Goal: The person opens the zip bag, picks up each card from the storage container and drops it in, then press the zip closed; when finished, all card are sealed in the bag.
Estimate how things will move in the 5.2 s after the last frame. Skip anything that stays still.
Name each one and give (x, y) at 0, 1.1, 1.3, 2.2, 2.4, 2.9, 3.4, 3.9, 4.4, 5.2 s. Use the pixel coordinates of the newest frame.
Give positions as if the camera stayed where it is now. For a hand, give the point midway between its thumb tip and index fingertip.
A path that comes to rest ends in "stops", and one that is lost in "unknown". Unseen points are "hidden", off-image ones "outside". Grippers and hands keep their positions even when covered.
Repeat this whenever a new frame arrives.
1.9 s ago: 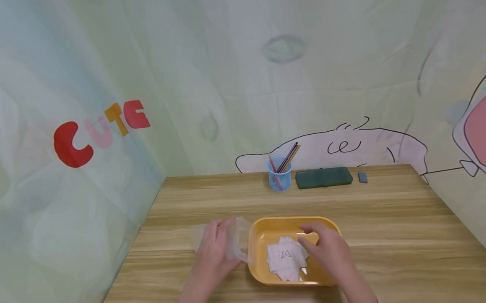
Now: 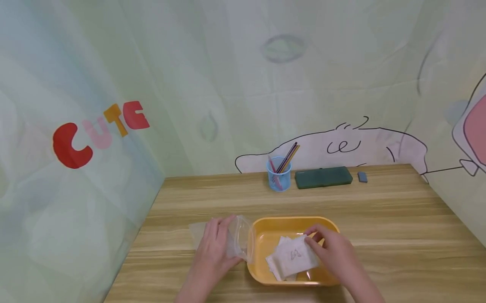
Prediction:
white paper card: (295, 255) (275, 235) (269, 236) (259, 239) (260, 238) (257, 239) (252, 241) (245, 241) (239, 241) hidden
left hand: (230, 235) (237, 235) (238, 236) (241, 237) (241, 237) (241, 238) (243, 238) (239, 234) (237, 235) (226, 234)
right hand: (295, 237) (283, 222) (277, 222) (267, 225) (267, 223) (264, 224) (254, 227) (244, 235) (242, 240) (290, 253)

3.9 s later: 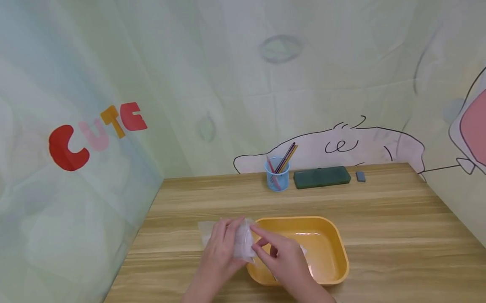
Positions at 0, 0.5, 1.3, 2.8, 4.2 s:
clear plastic zip bag: (229, 239) (228, 238) (219, 238) stops
white paper card: hidden hidden (285, 260) (288, 261) (286, 237)
left hand: (238, 235) (235, 235) (225, 234) stops
right hand: (243, 236) (240, 240) (289, 253) (285, 256) (291, 218)

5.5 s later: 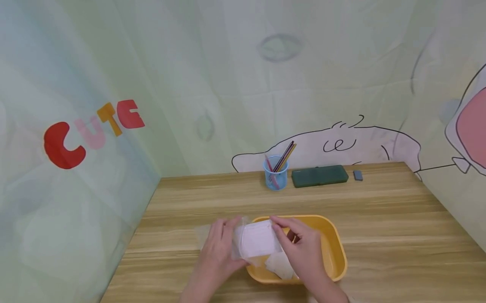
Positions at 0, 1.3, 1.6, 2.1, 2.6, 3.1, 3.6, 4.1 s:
white paper card: (257, 239) (237, 243) hidden hidden hidden hidden hidden hidden
white paper card: (280, 264) (280, 264) (280, 264) (280, 264) (285, 256) (286, 253) (289, 244) (285, 226)
left hand: (237, 238) (237, 239) (230, 238) stops
right hand: (264, 222) (244, 243) (271, 238) (282, 255) (284, 255) (286, 248) (289, 235) (292, 220)

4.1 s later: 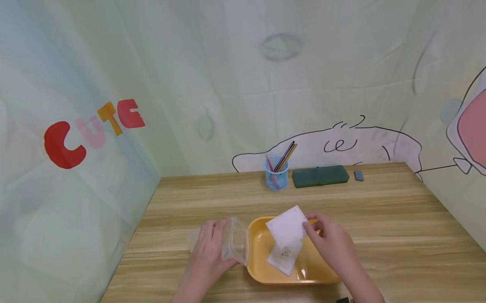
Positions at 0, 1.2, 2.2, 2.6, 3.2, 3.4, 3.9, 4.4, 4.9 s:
white paper card: (288, 227) (255, 238) (243, 241) (240, 241) hidden hidden hidden hidden hidden
right hand: (293, 221) (263, 237) (247, 237) (243, 237) (248, 237) (262, 235) (280, 246) (281, 248) (276, 244)

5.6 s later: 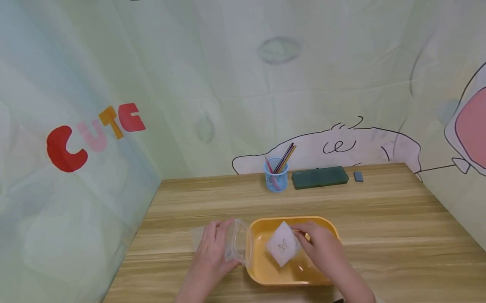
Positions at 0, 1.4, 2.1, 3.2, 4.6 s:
clear plastic zip bag: (223, 242) (225, 241) (227, 241) (225, 238) (282, 251)
white paper card: (283, 245) (255, 236) (243, 240) (236, 241) hidden
left hand: (229, 239) (231, 237) (234, 237) (230, 234) (261, 225)
right hand: (282, 230) (263, 228) (246, 234) (241, 233) (280, 224)

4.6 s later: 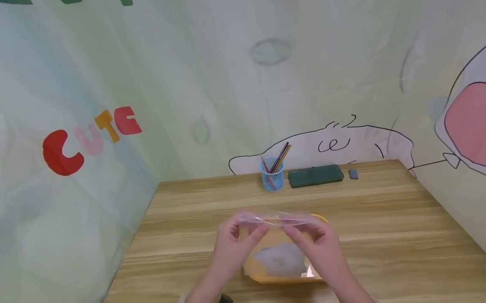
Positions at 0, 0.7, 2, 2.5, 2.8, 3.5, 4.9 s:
clear plastic zip bag: (276, 248) (281, 248) (271, 249) (269, 249) (262, 251) (256, 248) (214, 245)
left hand: (256, 223) (264, 222) (238, 226) (229, 227) (223, 227) (215, 225) (186, 214)
right hand: (274, 222) (275, 221) (279, 225) (284, 231) (283, 233) (277, 229) (228, 266)

